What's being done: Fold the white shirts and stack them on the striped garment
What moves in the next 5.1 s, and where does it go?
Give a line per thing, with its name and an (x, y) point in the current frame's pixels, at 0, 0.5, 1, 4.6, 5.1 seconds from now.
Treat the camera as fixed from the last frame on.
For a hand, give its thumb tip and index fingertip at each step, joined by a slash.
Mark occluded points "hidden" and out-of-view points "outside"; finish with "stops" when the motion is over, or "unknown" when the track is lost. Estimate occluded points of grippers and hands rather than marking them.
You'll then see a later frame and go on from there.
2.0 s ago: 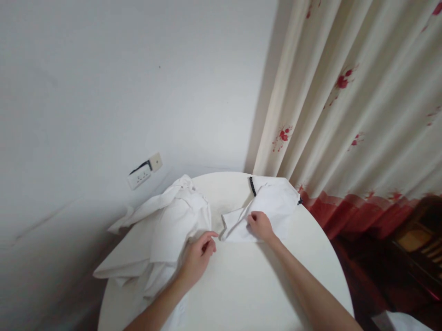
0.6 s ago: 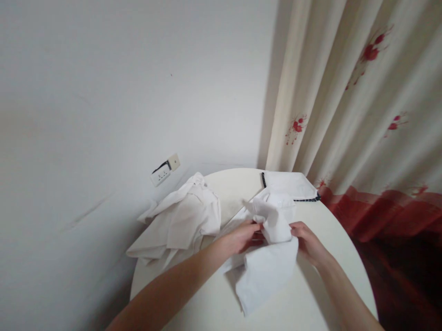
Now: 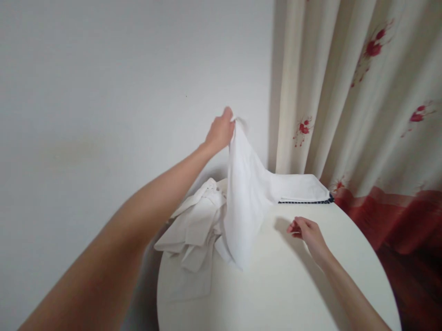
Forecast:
white shirt: (245, 195) (199, 186) (203, 201) (205, 193) (205, 193)
white shirt: (300, 188) (300, 188) (300, 188) (278, 264) (271, 264)
left hand: (232, 122)/(233, 120) (156, 166)/(159, 154) (208, 237)/(208, 220) (225, 225)/(229, 210) (217, 235)/(212, 217)
right hand: (292, 217)/(292, 227) (288, 220)/(288, 230) (278, 226)/(279, 236) unknown

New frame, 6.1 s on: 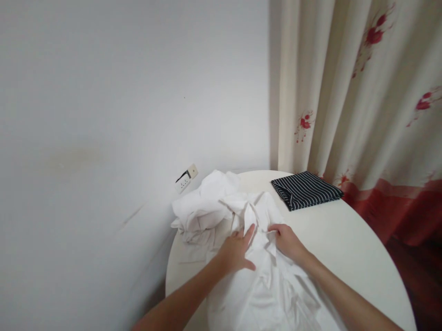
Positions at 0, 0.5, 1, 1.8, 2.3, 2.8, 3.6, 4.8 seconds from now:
white shirt: (262, 271) (264, 248) (239, 232) (203, 209) (201, 214) stops
black-and-white striped garment: (306, 189) (306, 189) (306, 189) (301, 186) (282, 223) (302, 222) (289, 234) (265, 223)
left hand: (254, 273)/(253, 225) (226, 187)/(228, 186) unknown
right hand: (276, 233)/(266, 230) (285, 221)/(281, 218) (291, 214)/(291, 205) (287, 208)/(288, 206) (275, 236)/(281, 236) (364, 200)/(377, 192) (323, 210)/(314, 210) (264, 243)/(253, 242)

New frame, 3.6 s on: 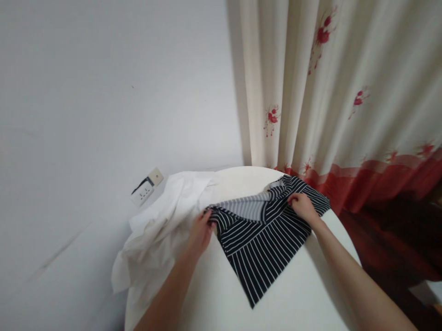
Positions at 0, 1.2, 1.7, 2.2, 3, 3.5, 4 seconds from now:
black-and-white striped garment: (266, 234) (246, 231) (182, 147) (175, 207) stops
right hand: (294, 202)/(287, 203) (242, 251)/(230, 253) (259, 216)/(255, 221) (256, 221)/(252, 225) (257, 220)/(252, 221) (254, 238)/(255, 222) (257, 236)/(255, 222)

